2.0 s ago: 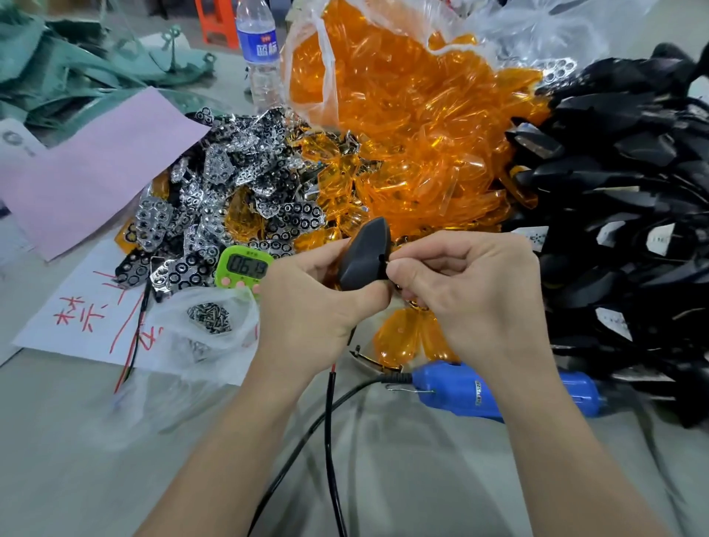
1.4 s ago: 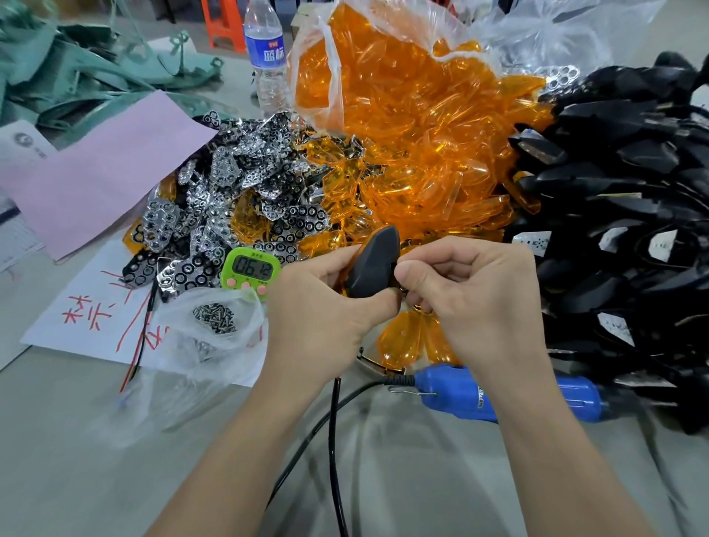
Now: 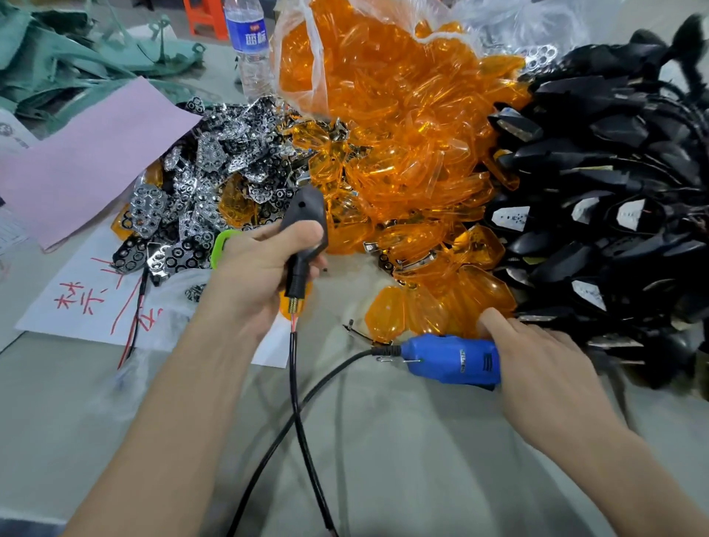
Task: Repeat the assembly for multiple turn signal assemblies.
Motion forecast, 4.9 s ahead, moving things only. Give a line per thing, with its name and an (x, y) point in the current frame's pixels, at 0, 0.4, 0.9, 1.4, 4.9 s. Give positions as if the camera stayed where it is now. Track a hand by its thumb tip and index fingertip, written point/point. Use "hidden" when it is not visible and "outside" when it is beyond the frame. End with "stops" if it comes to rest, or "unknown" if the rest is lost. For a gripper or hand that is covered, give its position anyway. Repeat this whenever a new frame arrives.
black turn signal with amber lens and cable: (302, 227) (277, 201) (295, 219) (326, 231) (342, 272)
blue electric screwdriver: (487, 362) (474, 340) (528, 242) (566, 264) hidden
left hand: (318, 234)/(318, 233) (289, 201)/(291, 202) (309, 231)/(307, 226) (352, 244)/(344, 237) (366, 281)/(357, 285)
right hand: (517, 389)/(488, 348) (482, 361)/(472, 340) (476, 274)/(470, 226) (498, 278)/(504, 237) unknown

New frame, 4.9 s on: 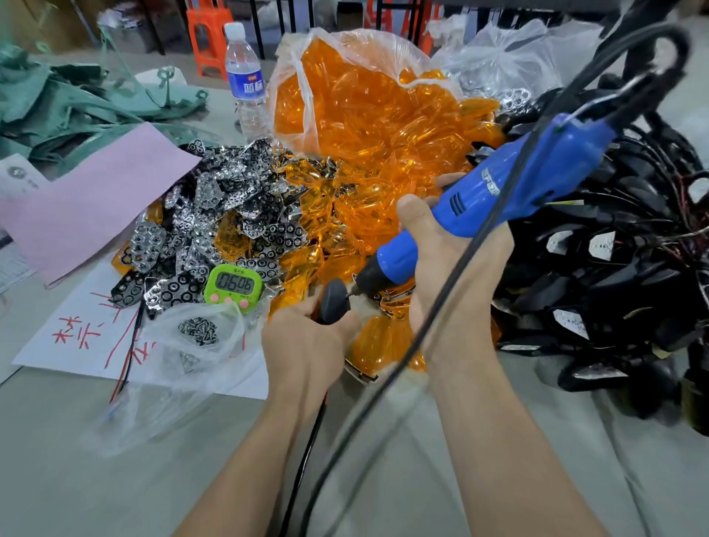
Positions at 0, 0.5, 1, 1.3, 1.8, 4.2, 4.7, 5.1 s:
black turn signal with amber lens and cable: (331, 303) (334, 307) (287, 294) (283, 287) (289, 287) (338, 308) (336, 309) (313, 297)
blue electric screwdriver: hidden hidden (452, 239) (455, 252) (455, 257) hidden hidden hidden
left hand: (354, 313)/(346, 316) (353, 313)/(347, 323) (309, 298)/(304, 295) (306, 292)/(302, 289) (310, 294)/(304, 291) (359, 319)/(349, 302) (358, 317)/(350, 308) (333, 307)/(318, 311)

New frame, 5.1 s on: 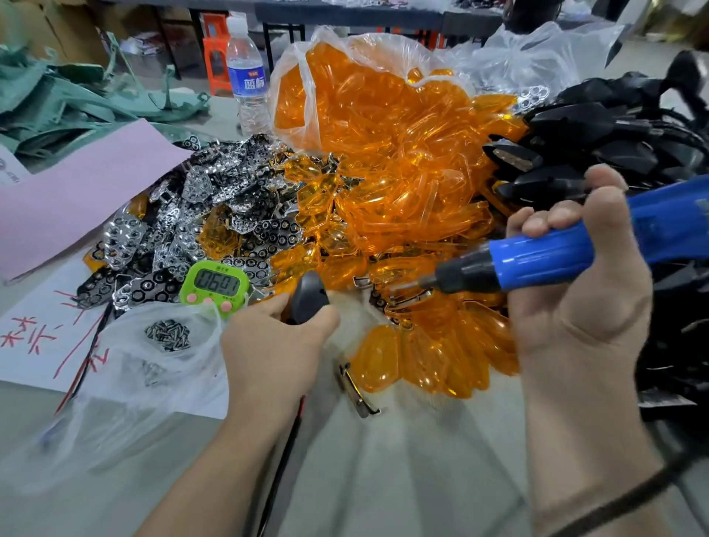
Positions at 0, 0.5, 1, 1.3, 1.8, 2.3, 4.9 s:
black turn signal with amber lens and cable: (306, 300) (300, 289) (305, 288) (308, 290) (309, 292) (312, 293) (339, 324)
blue electric screwdriver: hidden (464, 272) (462, 267) (468, 273) (462, 273) (468, 274) (553, 257)
left hand: (328, 312)/(312, 318) (322, 297)/(310, 296) (323, 300)/(313, 296) (325, 303)/(315, 303) (328, 306)/(321, 304) (333, 306)/(322, 304) (361, 338)/(352, 341)

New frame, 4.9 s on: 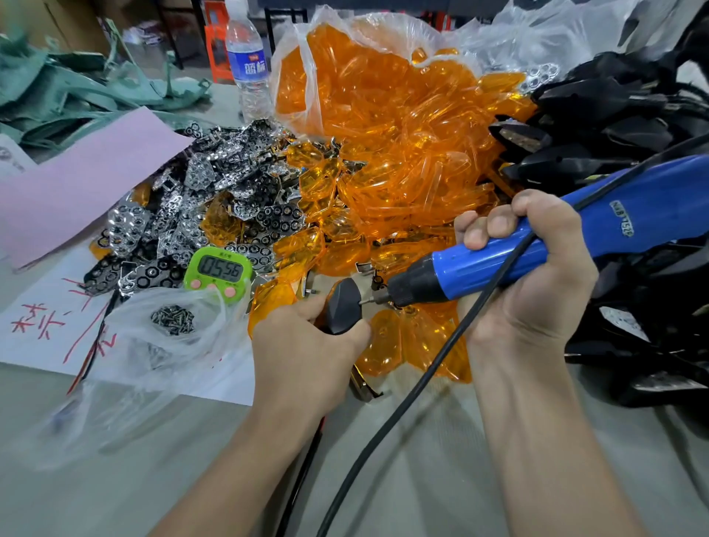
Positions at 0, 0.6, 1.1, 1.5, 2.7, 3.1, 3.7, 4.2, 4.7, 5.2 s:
black turn signal with amber lens and cable: (341, 308) (341, 308) (340, 307) (342, 308) (334, 306) (327, 299) (330, 301) (334, 298) (325, 297) (329, 294)
blue electric screwdriver: (559, 235) (567, 235) (570, 224) (578, 213) (575, 228) (573, 232) (556, 229) (569, 232) (558, 235) (572, 240)
left hand: (363, 321)/(354, 324) (366, 319)/(356, 318) (363, 318)/(355, 322) (366, 322)/(356, 322) (360, 318)/(350, 322) (350, 312)/(344, 318) (356, 312)/(348, 308) (361, 310)/(356, 284) (351, 313)/(344, 286) (352, 310)/(341, 302)
right hand: (514, 204)/(514, 213) (514, 199)/(512, 213) (516, 199)/(510, 209) (505, 201)/(503, 211) (498, 235)/(516, 224) (524, 240)/(487, 204) (487, 234)/(497, 210) (523, 235)/(517, 195) (501, 242)/(505, 223) (508, 247)/(524, 198)

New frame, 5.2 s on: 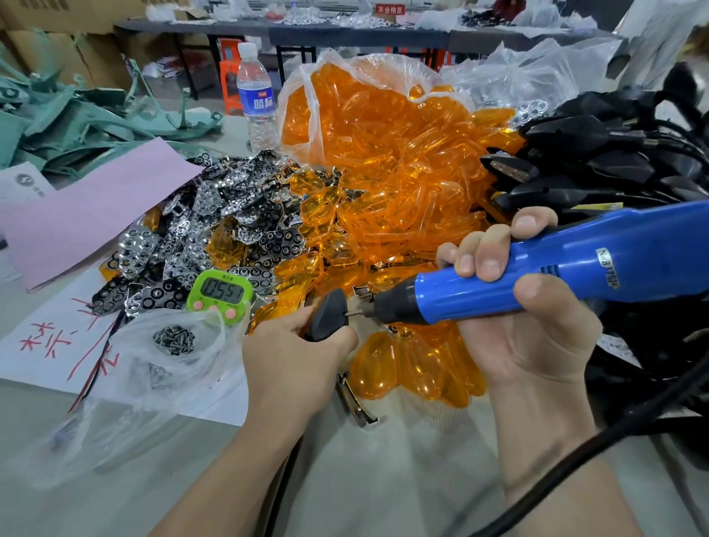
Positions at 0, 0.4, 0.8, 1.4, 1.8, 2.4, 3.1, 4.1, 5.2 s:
black turn signal with amber lens and cable: (327, 317) (326, 319) (319, 320) (316, 317) (315, 317) (299, 304) (291, 267) (434, 373) (409, 407)
blue electric screwdriver: (548, 269) (537, 269) (532, 272) (526, 275) (516, 272) (575, 243) (471, 296) (485, 351) (485, 351)
left hand: (349, 332)/(339, 324) (346, 338)/(335, 336) (341, 339)/(327, 342) (339, 333)/(325, 336) (334, 329)/(322, 337) (323, 309)/(308, 313) (323, 281)/(313, 250) (495, 402)/(449, 388) (409, 428)/(429, 387)
right hand: (490, 275)/(505, 230) (478, 280)/(485, 258) unknown

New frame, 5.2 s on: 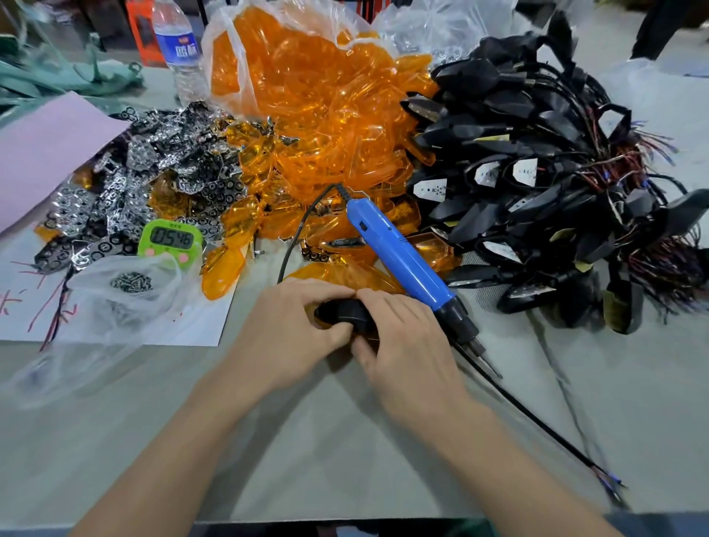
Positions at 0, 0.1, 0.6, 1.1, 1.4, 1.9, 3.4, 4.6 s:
black turn signal with amber lens and cable: (348, 314) (349, 314) (355, 315) (362, 315) stops
black housing with white LED board and cable: (431, 189) (431, 189) (431, 189) (431, 189) (431, 189) (431, 189) (281, 92) (281, 228)
left hand: (346, 325)/(360, 293) (344, 327)/(357, 281) (296, 242)/(298, 225) (258, 207)/(235, 155) (224, 195)/(240, 163) (258, 177)/(245, 136) (284, 101)/(293, 80) (283, 216)/(292, 207)
right hand: (354, 344)/(359, 301) (354, 346)/(365, 287) (328, 272)/(328, 248) (311, 178)/(291, 135) (307, 171)/(291, 160) (314, 142)/(312, 129) (301, 93)/(310, 66) (300, 218)/(297, 220)

